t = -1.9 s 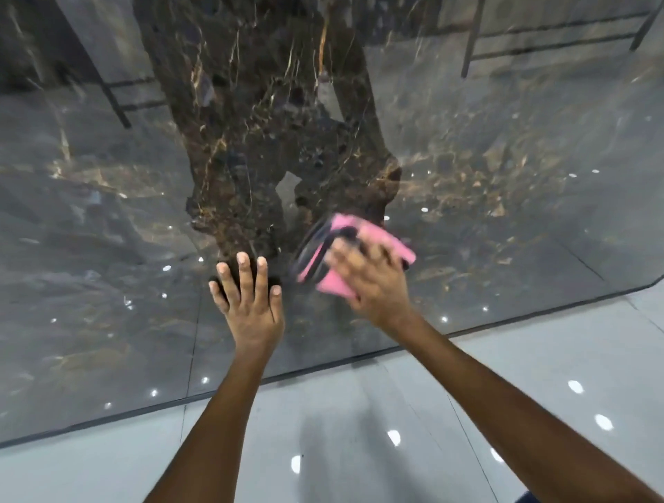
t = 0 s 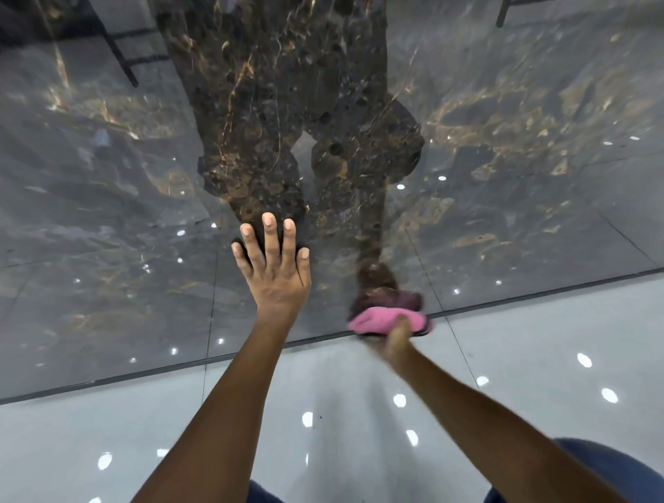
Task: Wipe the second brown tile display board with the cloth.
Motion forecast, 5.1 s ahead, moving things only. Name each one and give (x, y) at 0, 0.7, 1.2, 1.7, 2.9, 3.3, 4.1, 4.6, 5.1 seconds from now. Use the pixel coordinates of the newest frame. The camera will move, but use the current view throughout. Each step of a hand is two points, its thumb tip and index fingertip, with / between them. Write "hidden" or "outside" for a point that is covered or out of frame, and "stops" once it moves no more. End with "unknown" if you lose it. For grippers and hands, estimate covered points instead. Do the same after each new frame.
pink cloth with black trim: (388, 322) (431, 253) outside outside hidden outside hidden outside outside
right hand: (345, 307)/(338, 340) (436, 239)/(488, 236) outside unknown

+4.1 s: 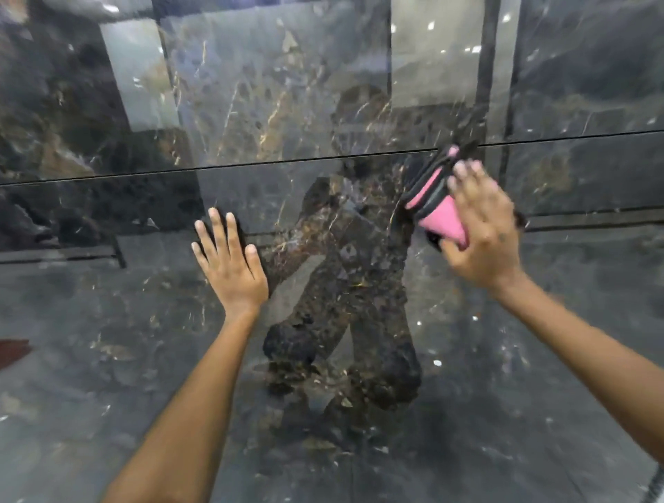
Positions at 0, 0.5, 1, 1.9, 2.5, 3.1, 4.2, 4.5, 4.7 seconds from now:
pink cloth with black trim: (449, 202) (363, 238) (423, 294) (371, 387) (345, 396) (412, 440) (394, 364) (508, 266) (428, 286)
left hand: (246, 238)/(225, 212) (252, 242)/(229, 215) (281, 351)/(265, 323) (294, 403)/(279, 377) (293, 416)/(284, 390) (304, 420)/(284, 397) (332, 361)/(312, 334) (343, 249)/(333, 217) (343, 250)/(333, 217)
right hand: (443, 250)/(442, 201) (360, 257)/(347, 221) (420, 322)/(406, 292) (367, 397)/(347, 376) (340, 400)/(329, 385) (407, 446)/(408, 420) (390, 382)/(382, 354) (499, 273)/(549, 235) (429, 303)/(426, 263)

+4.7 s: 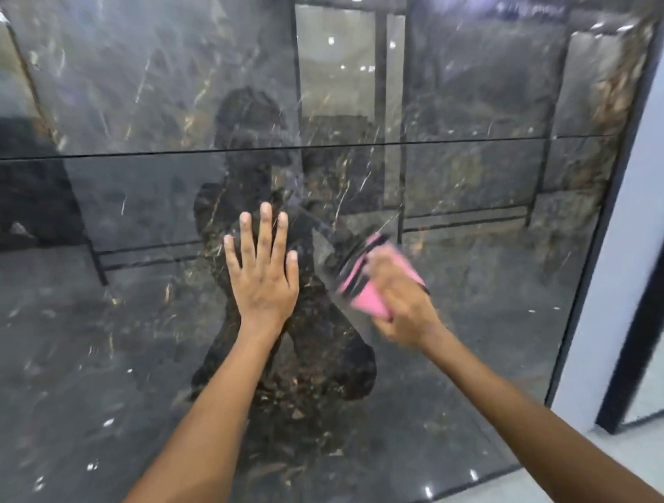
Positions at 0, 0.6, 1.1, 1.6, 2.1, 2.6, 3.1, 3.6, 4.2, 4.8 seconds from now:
pink cloth with black trim: (377, 278) (363, 305) (370, 314) (404, 297) (429, 273) (472, 268) (482, 276) (495, 296) (492, 342) (500, 395)
left hand: (287, 248)/(274, 213) (287, 248)/(272, 211) (288, 246)/(270, 208) (326, 317)/(314, 286) (326, 319)/(314, 289) (325, 320)/(314, 291) (323, 320)/(313, 291) (336, 404)/(329, 374) (348, 398)/(330, 376) (358, 420)/(365, 398)
right hand: (377, 295)/(373, 255) (367, 310)/(336, 294) (379, 331)/(361, 309) (397, 317)/(413, 277) (409, 314)/(434, 276) (459, 292)/(486, 258) (472, 302)/(494, 272) (490, 320)/(508, 283) (489, 361)/(492, 330) (483, 402)/(507, 382)

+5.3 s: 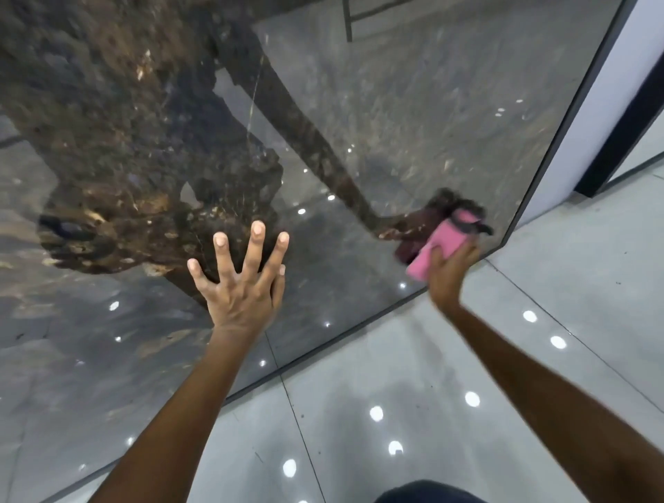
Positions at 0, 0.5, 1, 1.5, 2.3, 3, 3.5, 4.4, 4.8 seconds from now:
pink cloth with black trim: (445, 244) (402, 303) (364, 325) (435, 145) outside outside outside outside outside
left hand: (280, 266)/(277, 237) (293, 273)/(279, 242) (293, 271)/(279, 242) (255, 131)/(239, 64) outside unknown
right hand: (441, 245)/(473, 241) (416, 291)/(427, 282) (368, 323)/(387, 311) (415, 148)/(458, 126) outside outside unknown

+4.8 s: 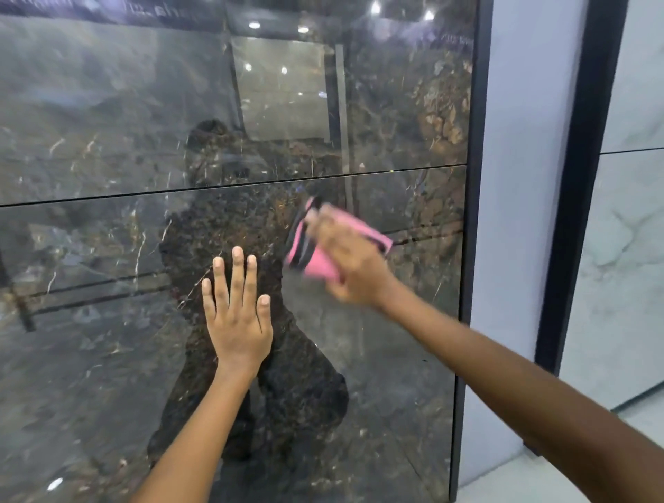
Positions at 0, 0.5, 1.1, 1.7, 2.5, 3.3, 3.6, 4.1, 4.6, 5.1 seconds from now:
pink cloth with black trim: (332, 244) (388, 220) (388, 278) (417, 342) (426, 324) (356, 353) (388, 360) (393, 379) (390, 387) (383, 424)
left hand: (258, 287)/(243, 254) (278, 315)/(264, 282) (283, 313)/(266, 282) (285, 319)/(265, 291) (290, 334)/(271, 305) (293, 378)/(283, 349) (291, 384)/(280, 356) (304, 383)/(290, 357) (322, 357)/(297, 326) (323, 358)/(297, 327)
right hand: (336, 281)/(316, 243) (389, 239)/(399, 196) (385, 299)/(386, 258) (405, 361)/(425, 325) (416, 329)/(440, 294) (344, 374)/(344, 339) (387, 365)/(391, 330) (396, 395)/(378, 364) (392, 391)/(396, 351) (389, 430)/(363, 410)

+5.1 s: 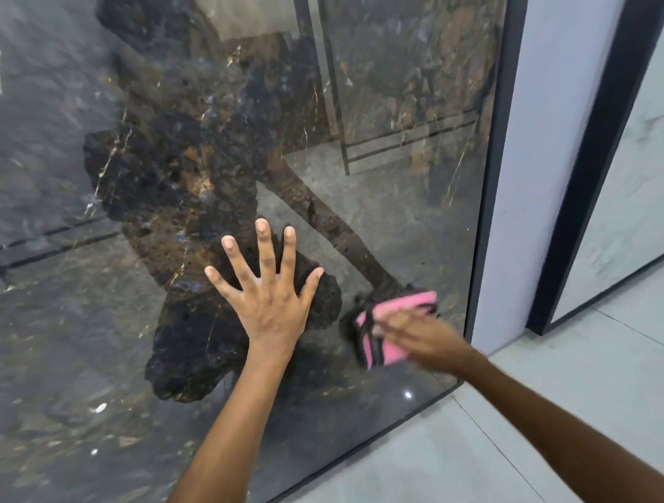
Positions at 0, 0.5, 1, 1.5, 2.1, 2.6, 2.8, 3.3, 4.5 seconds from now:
pink cloth with black trim: (394, 328) (387, 342) (435, 339) (365, 366) (403, 390) (439, 374) (458, 302) (422, 395) (475, 348)
left hand: (318, 265)/(278, 228) (318, 262)/(278, 226) (322, 314)/(298, 288) (315, 323)/(300, 299) (328, 363)/(311, 337) (326, 362)/(310, 344) (329, 362)/(313, 344) (330, 367)/(315, 349) (342, 393)/(323, 382)
right hand: (401, 333)/(372, 316) (395, 335)/(372, 313) (415, 344)/(446, 312) (371, 373)/(355, 356) (404, 381)/(379, 380) (435, 378)/(452, 349) (448, 318)/(465, 296) (425, 387)/(448, 377) (460, 359)/(483, 348)

